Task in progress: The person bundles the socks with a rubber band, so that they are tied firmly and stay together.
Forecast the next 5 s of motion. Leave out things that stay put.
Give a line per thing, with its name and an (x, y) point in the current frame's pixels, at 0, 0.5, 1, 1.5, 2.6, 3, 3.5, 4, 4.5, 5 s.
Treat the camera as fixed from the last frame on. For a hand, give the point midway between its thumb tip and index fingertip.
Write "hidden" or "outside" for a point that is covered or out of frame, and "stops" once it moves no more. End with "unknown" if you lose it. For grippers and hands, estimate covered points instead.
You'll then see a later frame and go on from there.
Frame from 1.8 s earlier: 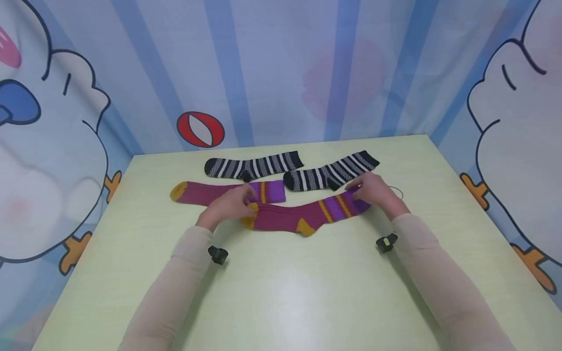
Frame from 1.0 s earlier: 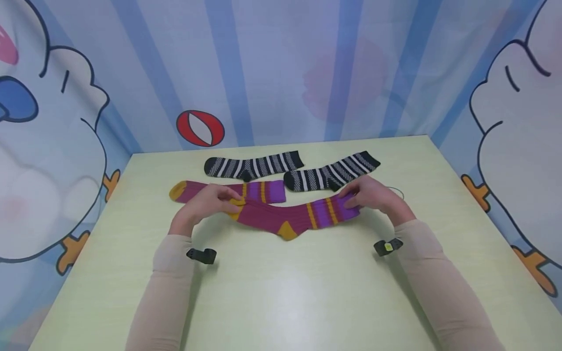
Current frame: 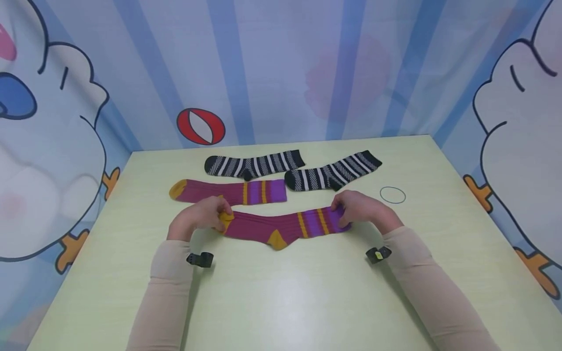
left hand: (232, 219) (232, 221) (230, 221) (231, 219) (213, 201) (199, 190) (190, 184) (187, 184) stops
right hand: (331, 215) (332, 215) (333, 216) (333, 216) (301, 197) (284, 192) (281, 186) (280, 187) stops

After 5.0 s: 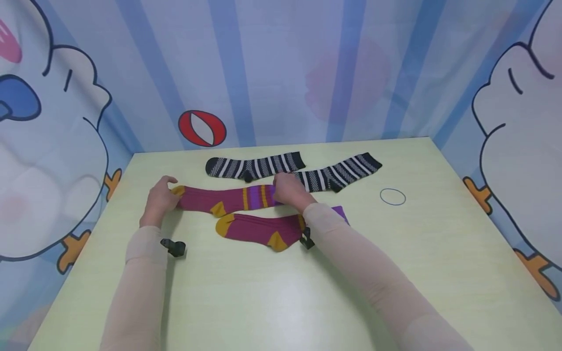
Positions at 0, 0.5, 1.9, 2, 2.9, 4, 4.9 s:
maroon sock with purple cuff and yellow toe: (227, 199) (227, 200) (263, 198) (267, 201) (284, 227) stops
left hand: (185, 187) (190, 188) (214, 188) (217, 191) (232, 216) (229, 220) (228, 220)
right hand: (276, 189) (272, 187) (317, 186) (321, 188) (339, 208) (335, 214) (335, 214)

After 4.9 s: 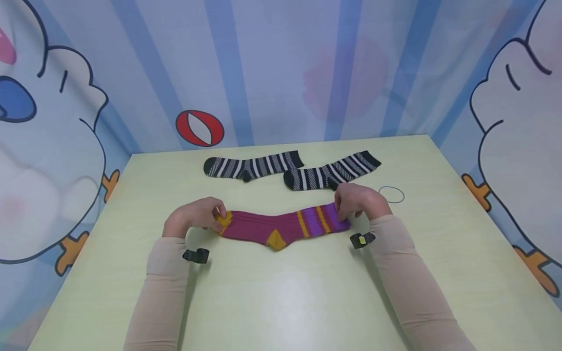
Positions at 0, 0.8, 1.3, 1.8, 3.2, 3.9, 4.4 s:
left hand: (227, 220) (226, 220) (226, 221) (226, 216) (270, 181) (281, 174) (291, 174)
right hand: (334, 213) (332, 212) (332, 212) (330, 205) (351, 168) (360, 166) (360, 161)

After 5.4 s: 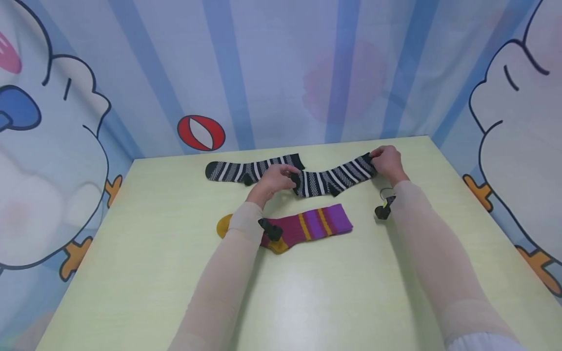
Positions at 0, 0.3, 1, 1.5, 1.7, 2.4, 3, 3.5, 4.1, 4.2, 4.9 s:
black and white striped sock: (333, 180) (333, 180) (325, 172) (315, 174) (312, 176) (301, 198) (292, 223) (284, 226) stops
left hand: (296, 178) (294, 178) (285, 173) (274, 170) (270, 171) (259, 186) (251, 205) (242, 208) (243, 211) stops
right hand: (365, 160) (366, 160) (367, 156) (359, 155) (356, 157) (346, 179) (343, 207) (337, 213) (336, 217) (336, 216) (334, 210)

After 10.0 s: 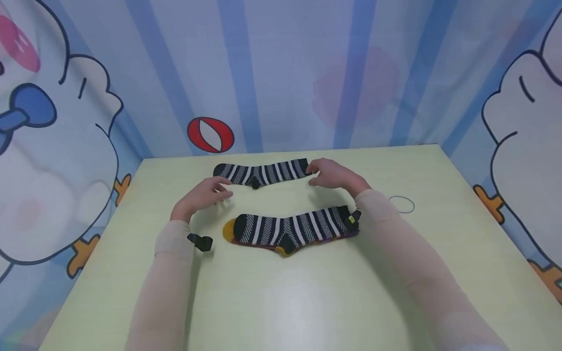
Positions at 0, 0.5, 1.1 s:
left hand: (236, 189) (218, 177) (221, 167)

